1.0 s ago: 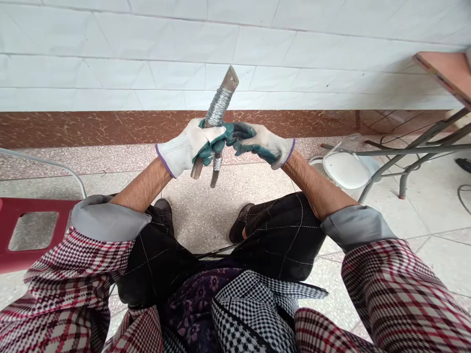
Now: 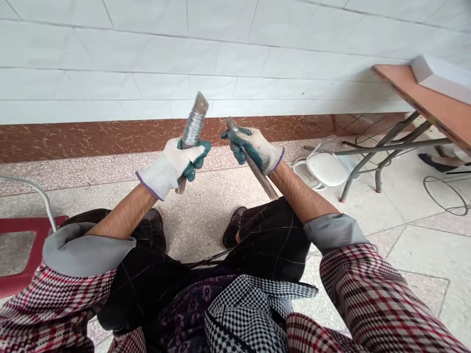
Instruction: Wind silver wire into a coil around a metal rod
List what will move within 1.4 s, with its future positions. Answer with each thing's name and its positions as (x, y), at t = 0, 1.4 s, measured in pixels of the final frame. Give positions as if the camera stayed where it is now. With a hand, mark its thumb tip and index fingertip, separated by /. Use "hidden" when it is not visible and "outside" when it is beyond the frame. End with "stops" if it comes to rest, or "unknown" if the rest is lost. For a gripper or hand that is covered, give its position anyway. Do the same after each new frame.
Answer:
thin metal rod with small wire wrap: (252, 160) (281, 161)
right hand: (222, 134)/(224, 139) (268, 134)/(267, 133)

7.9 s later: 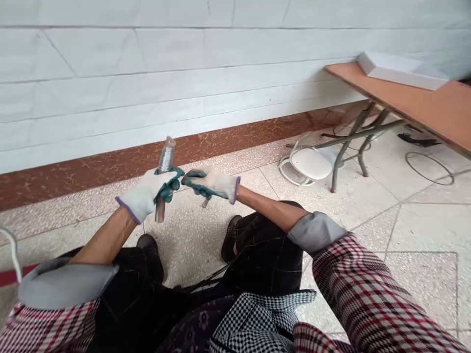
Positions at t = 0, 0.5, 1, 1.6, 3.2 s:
metal rod with thick silver wire coil: (163, 176) (168, 180) (172, 184) (180, 192) (170, 185)
right hand: (184, 183)/(184, 187) (196, 186)/(197, 187) (195, 194)/(195, 197) (200, 179)/(201, 182) (191, 187)/(189, 183)

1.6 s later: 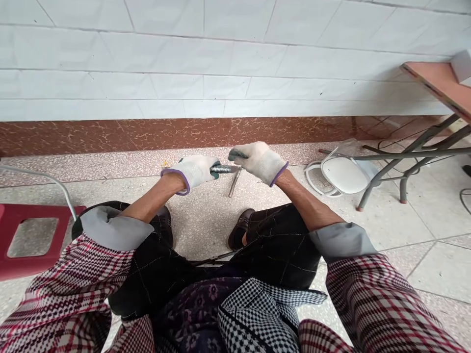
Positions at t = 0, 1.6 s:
metal rod with thick silver wire coil: (209, 169) (203, 159)
left hand: (218, 179)/(218, 174) (218, 160)/(216, 154)
right hand: (232, 160)/(231, 164) (221, 166)/(219, 162)

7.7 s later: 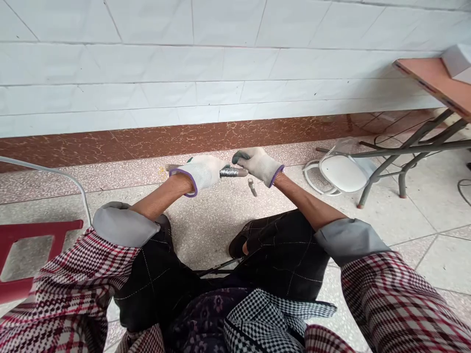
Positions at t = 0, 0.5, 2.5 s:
metal rod with thick silver wire coil: (210, 171) (202, 161) (214, 163)
thin metal rod with small wire wrap: (252, 186) (225, 201) (231, 190)
left hand: (219, 177)/(219, 176) (209, 167)/(212, 166) (223, 168)/(225, 167)
right hand: (236, 160)/(233, 164) (227, 169)/(227, 172) (235, 155)/(231, 158)

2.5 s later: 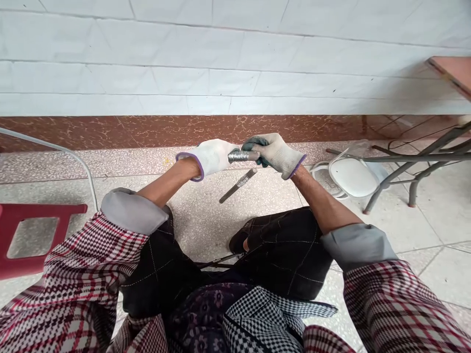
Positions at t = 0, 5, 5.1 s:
metal rod with thick silver wire coil: (223, 156) (199, 144) (201, 150)
thin metal rod with small wire wrap: (238, 185) (229, 178) (225, 180)
left hand: (232, 161)/(234, 161) (217, 144)/(217, 138) (222, 148)/(223, 143)
right hand: (245, 149)/(241, 152) (262, 134)/(260, 133) (242, 132)/(239, 127)

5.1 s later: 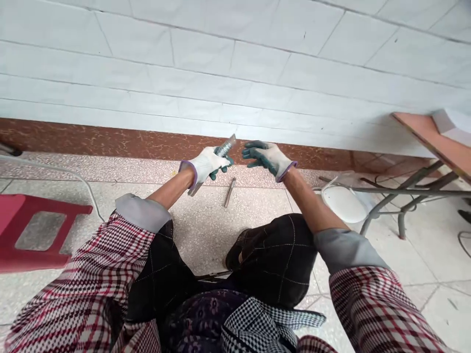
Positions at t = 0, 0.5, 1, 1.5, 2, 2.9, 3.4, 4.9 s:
metal rod with thick silver wire coil: (213, 164) (207, 159) (221, 174) (221, 170) (215, 160) (213, 173) (217, 165) hidden
thin metal rod with small wire wrap: (230, 192) (229, 190) (224, 215) (224, 217) (226, 215) (225, 220) (229, 214) (242, 200)
left hand: (231, 163)/(231, 160) (222, 164)/(225, 161) (227, 184)/(230, 181) (231, 177)/(234, 170) (224, 167)/(220, 169) (215, 176)/(216, 178) (219, 169)/(219, 169) unknown
right hand: (248, 153)/(245, 149) (232, 166)/(230, 173) (239, 167)/(238, 169) (234, 162)/(244, 168) (237, 176)/(232, 175) (241, 174)/(236, 176) (234, 179)/(230, 183) (244, 170)/(247, 176)

